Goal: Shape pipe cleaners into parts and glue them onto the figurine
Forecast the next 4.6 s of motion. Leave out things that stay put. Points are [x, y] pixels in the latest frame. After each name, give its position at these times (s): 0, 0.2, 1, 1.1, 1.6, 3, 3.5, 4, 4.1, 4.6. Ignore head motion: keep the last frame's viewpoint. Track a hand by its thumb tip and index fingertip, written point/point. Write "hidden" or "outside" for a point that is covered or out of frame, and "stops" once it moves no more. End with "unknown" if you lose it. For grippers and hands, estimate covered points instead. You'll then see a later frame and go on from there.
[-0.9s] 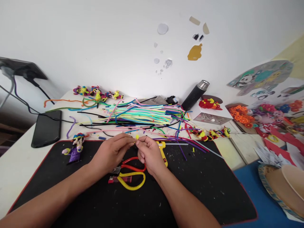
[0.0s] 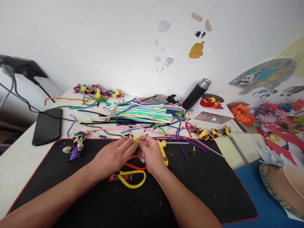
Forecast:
small yellow pipe cleaner piece: [136, 138] [136, 137] [137, 141] [137, 142] [138, 146] [136, 144] [135, 145] [135, 150] [134, 151] [135, 148]
left hand: [130, 149]/[138, 144] [129, 147]/[138, 144] [136, 143]/[135, 142] [137, 146]/[135, 142] [139, 150]/[136, 145] [140, 150]/[138, 140] [140, 151]/[136, 145] [139, 153]/[134, 152] [139, 153]/[134, 152] [138, 152]/[134, 150]
right hand: [135, 139]/[138, 141] [135, 138]/[138, 140] [139, 140]/[137, 138] [139, 140]/[138, 139] [143, 140]/[138, 140] [140, 141]/[140, 142] [141, 141]/[141, 142] [139, 143]/[140, 147] stops

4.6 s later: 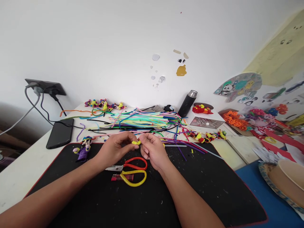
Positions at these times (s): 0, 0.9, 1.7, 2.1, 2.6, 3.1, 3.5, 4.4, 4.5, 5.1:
small yellow pipe cleaner piece: [136, 142] [138, 142] [138, 143] [137, 145] [139, 143] [138, 141] [137, 142] [132, 151] [132, 149] [130, 150]
left hand: [138, 145]/[136, 145] [140, 141]/[137, 144] [137, 143]/[138, 143] [136, 143]/[137, 144] [140, 142]/[137, 144] [139, 140]/[135, 143] [140, 141]/[136, 144] [128, 147]/[130, 151] [129, 146]/[130, 151] [130, 143]/[131, 147]
right hand: [140, 135]/[141, 142] [140, 135]/[142, 141] [141, 135]/[142, 141] [140, 136]/[142, 142] [140, 135]/[142, 142] [141, 134]/[140, 139] [139, 136]/[140, 141] [149, 139]/[151, 146] [144, 142]/[145, 148] [146, 131]/[146, 134]

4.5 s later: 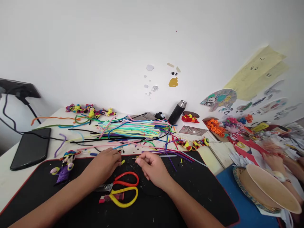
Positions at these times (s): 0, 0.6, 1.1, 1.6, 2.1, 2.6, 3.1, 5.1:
left hand: [119, 160]/[120, 165] [121, 157]/[121, 160] [119, 153]/[120, 156] [123, 160]/[122, 164] [125, 167]/[125, 170] [122, 161]/[122, 164] [119, 132]/[122, 131] [58, 148]/[65, 141]
right hand: [136, 158]/[138, 163] [138, 143]/[138, 146] [129, 137]/[128, 136] [119, 134]/[120, 132] [122, 133]/[123, 132] [123, 131]/[123, 130] [124, 130]/[125, 130] [138, 144]/[134, 146]

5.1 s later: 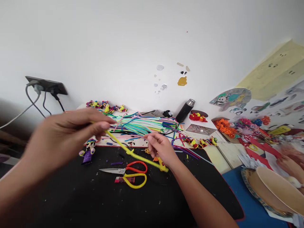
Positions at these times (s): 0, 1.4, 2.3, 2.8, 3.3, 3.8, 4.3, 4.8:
small yellow pipe cleaner piece: [130, 151] [130, 151] [131, 136] [130, 129] [130, 130] [129, 135] [133, 140] [135, 142]
long yellow pipe cleaner: [132, 155] [140, 174] [128, 182] [124, 168] [130, 168] [133, 171] [150, 167] [151, 168]
left hand: [93, 130]/[96, 126] [130, 152]/[130, 153] [133, 139]/[132, 139] [131, 132]/[130, 133] [131, 133]/[130, 134] [130, 137]/[128, 137] [132, 141]/[132, 141] [137, 142]/[136, 143]
right hand: [148, 136]/[144, 138] [140, 153]/[140, 161] [123, 161]/[129, 169] [128, 140]/[127, 146] [128, 143]/[128, 152] [132, 144]/[132, 150] [137, 141]/[136, 142] [137, 141]/[138, 144]

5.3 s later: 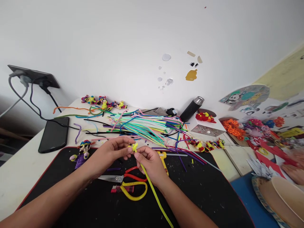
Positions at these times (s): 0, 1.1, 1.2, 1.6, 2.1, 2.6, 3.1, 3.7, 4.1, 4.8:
small yellow pipe cleaner piece: [134, 147] [136, 147] [136, 146] [136, 148] [137, 159] [134, 148] [130, 145] [130, 158] [130, 160] [126, 160]
long yellow pipe cleaner: [152, 187] [150, 193] [150, 192] [154, 192] [169, 175] [157, 184] [158, 189] [136, 151] [157, 176] [132, 162]
left hand: [135, 149]/[136, 144] [137, 149]/[133, 151] [136, 148]/[133, 150] [134, 149]/[133, 152] [135, 161]/[131, 163] [130, 151]/[130, 152] [125, 147]/[125, 150] [127, 157]/[126, 162] [127, 161]/[124, 164] [123, 161]/[122, 164]
right hand: [135, 153]/[136, 155] [133, 156]/[134, 158] [132, 157]/[133, 159] [129, 161]/[129, 168] [135, 148]/[133, 154] [129, 150]/[130, 159] [125, 157]/[121, 163] [129, 153]/[131, 155] [125, 154]/[128, 160] [131, 164]/[130, 165]

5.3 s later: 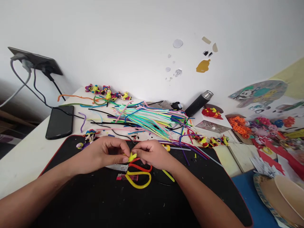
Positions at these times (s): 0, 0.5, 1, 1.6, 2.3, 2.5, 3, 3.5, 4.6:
small yellow pipe cleaner piece: [133, 157] [130, 151] [132, 163] [132, 153] [135, 155] [136, 150] [134, 159] [137, 162] [139, 148]
long yellow pipe cleaner: [166, 173] [135, 157] [145, 153] [135, 158] [137, 154] [136, 152] [138, 159] [138, 161] [140, 148]
left hand: [131, 158]/[128, 160] [129, 152]/[126, 154] [130, 164]/[128, 165] [130, 154]/[128, 156] [134, 155]/[131, 155] [135, 152]/[133, 153] [135, 161]/[131, 162] [136, 162]/[131, 163] [141, 151]/[140, 145]
right hand: [132, 151]/[131, 156] [134, 159]/[134, 162] [132, 155]/[132, 159] [134, 161]/[135, 164] [136, 154]/[137, 163] [136, 157]/[137, 163] [138, 160]/[137, 161] [138, 154]/[139, 162] [140, 148]/[141, 157]

